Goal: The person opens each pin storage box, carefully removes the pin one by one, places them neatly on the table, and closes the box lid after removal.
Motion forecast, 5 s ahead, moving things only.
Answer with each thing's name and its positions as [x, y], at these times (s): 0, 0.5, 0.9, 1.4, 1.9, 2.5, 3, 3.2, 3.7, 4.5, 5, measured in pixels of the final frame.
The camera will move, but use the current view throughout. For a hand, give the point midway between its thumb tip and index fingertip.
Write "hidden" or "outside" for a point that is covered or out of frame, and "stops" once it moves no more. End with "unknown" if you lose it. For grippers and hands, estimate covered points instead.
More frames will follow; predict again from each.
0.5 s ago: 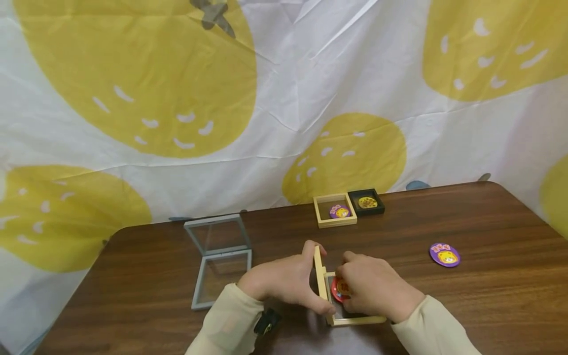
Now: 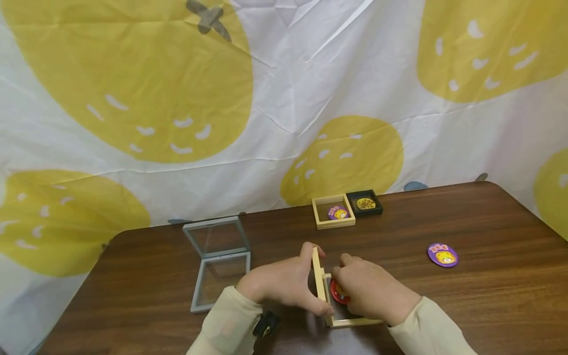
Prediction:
round red pin: [338, 291] [338, 291] [339, 286] [351, 274] [356, 270] [368, 262] [385, 251] [388, 249] [411, 240] [453, 234] [477, 237]
right hand: [337, 284] [339, 286] [339, 282] [345, 272] [349, 269] [357, 260] [371, 250] [374, 248] [392, 238] [430, 233] [454, 235]

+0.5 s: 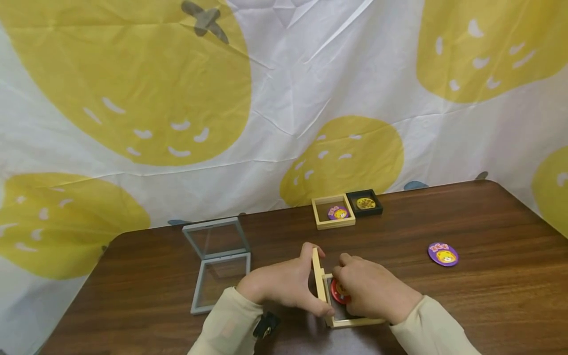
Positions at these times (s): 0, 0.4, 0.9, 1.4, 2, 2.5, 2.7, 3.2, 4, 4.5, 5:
round red pin: [338, 291] [339, 286] [351, 274] [355, 270] [368, 262] [384, 250] [388, 249] [411, 240] [453, 234] [477, 236] [471, 247]
right hand: [339, 286] [340, 282] [345, 272] [349, 269] [357, 260] [371, 250] [374, 248] [392, 238] [431, 232] [454, 234] [453, 242]

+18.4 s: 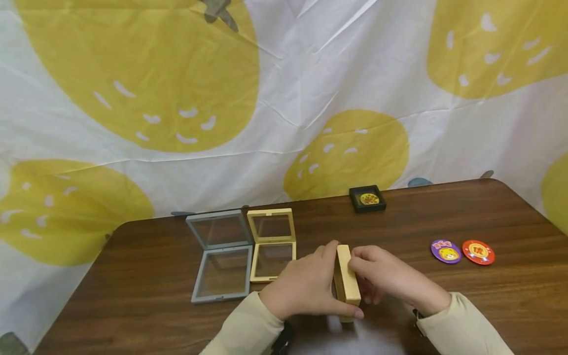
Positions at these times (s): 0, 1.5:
left hand: [341, 270] [333, 286]
right hand: [340, 264] [340, 276]

